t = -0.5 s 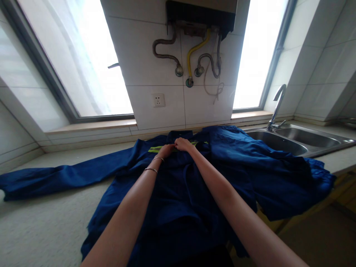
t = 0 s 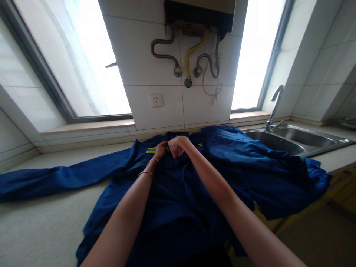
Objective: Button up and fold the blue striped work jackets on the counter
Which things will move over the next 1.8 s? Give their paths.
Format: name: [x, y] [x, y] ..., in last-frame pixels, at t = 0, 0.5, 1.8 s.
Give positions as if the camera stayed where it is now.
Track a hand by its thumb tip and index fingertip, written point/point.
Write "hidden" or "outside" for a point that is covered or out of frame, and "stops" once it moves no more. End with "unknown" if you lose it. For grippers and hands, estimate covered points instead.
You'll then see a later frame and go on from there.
left hand: [166, 147]/[169, 146] [170, 143]/[169, 151] [158, 130]/[159, 137]
right hand: [175, 159]/[175, 158] [175, 154]/[175, 152] [173, 175]/[171, 172]

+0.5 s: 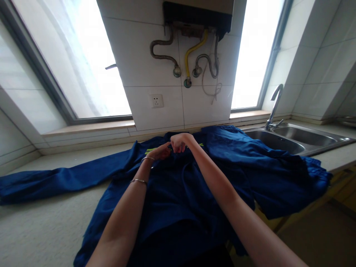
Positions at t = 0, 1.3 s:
left hand: [170, 144]/[170, 152] [158, 131]/[159, 137]
right hand: [175, 154]/[176, 153] [174, 175]/[172, 173]

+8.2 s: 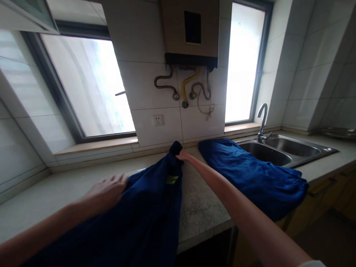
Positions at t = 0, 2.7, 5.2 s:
blue work jacket with yellow stripes: [136, 215] [52, 209] [52, 209]
blue work jacket with yellow stripes: [253, 172] [253, 172] [182, 169]
left hand: [137, 190]/[147, 178] [139, 184]/[134, 186] unknown
right hand: [177, 156]/[180, 150] [193, 168]/[190, 167] [202, 153]/[199, 149]

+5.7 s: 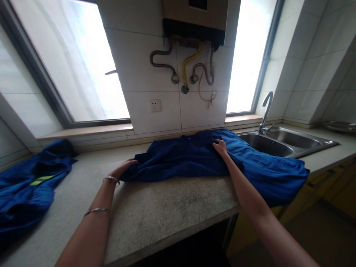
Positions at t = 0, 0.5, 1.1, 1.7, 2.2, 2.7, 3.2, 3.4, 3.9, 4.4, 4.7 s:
blue work jacket with yellow stripes: [181, 157] [179, 164] [185, 198] [186, 201] [184, 196] [182, 191] stops
right hand: [213, 143]/[213, 140] [246, 133]/[236, 141] [205, 170]/[196, 163] [207, 205]/[196, 191] [197, 176]/[191, 166] [191, 169]/[186, 167] [219, 225]/[209, 210] [220, 234]/[219, 215] [231, 221]/[239, 223] [251, 212]/[262, 217] [234, 250]/[237, 237]

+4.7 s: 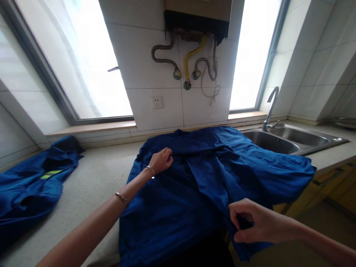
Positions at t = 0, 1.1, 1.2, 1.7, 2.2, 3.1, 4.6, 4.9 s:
blue work jacket with yellow stripes: [184, 187] [186, 196] stops
left hand: [171, 158]/[171, 157] [170, 148]/[171, 152] [166, 150]/[165, 152] [180, 157]/[177, 155] [186, 153]/[187, 144] [184, 150]/[183, 153] [180, 149]/[181, 153] [182, 148]/[183, 150]
right hand: [237, 245]/[240, 232] [184, 161]/[181, 160] [189, 152]/[186, 150] [206, 141]/[205, 137] [186, 149]/[184, 150] [185, 155]/[190, 150] [184, 160]/[188, 164] [186, 162]/[187, 150]

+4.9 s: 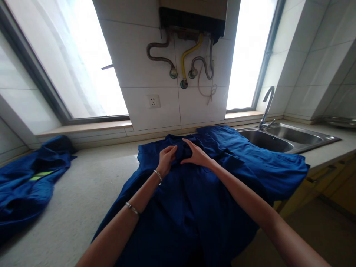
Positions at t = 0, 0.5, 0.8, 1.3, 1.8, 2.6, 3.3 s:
left hand: [178, 147]/[179, 149] [171, 168]/[168, 157] [171, 166]/[168, 155] [153, 155]/[158, 153] [146, 155]/[150, 151] [176, 152]/[177, 149] [174, 151]/[176, 154]
right hand: [182, 161]/[183, 150] [236, 118]/[235, 117] unknown

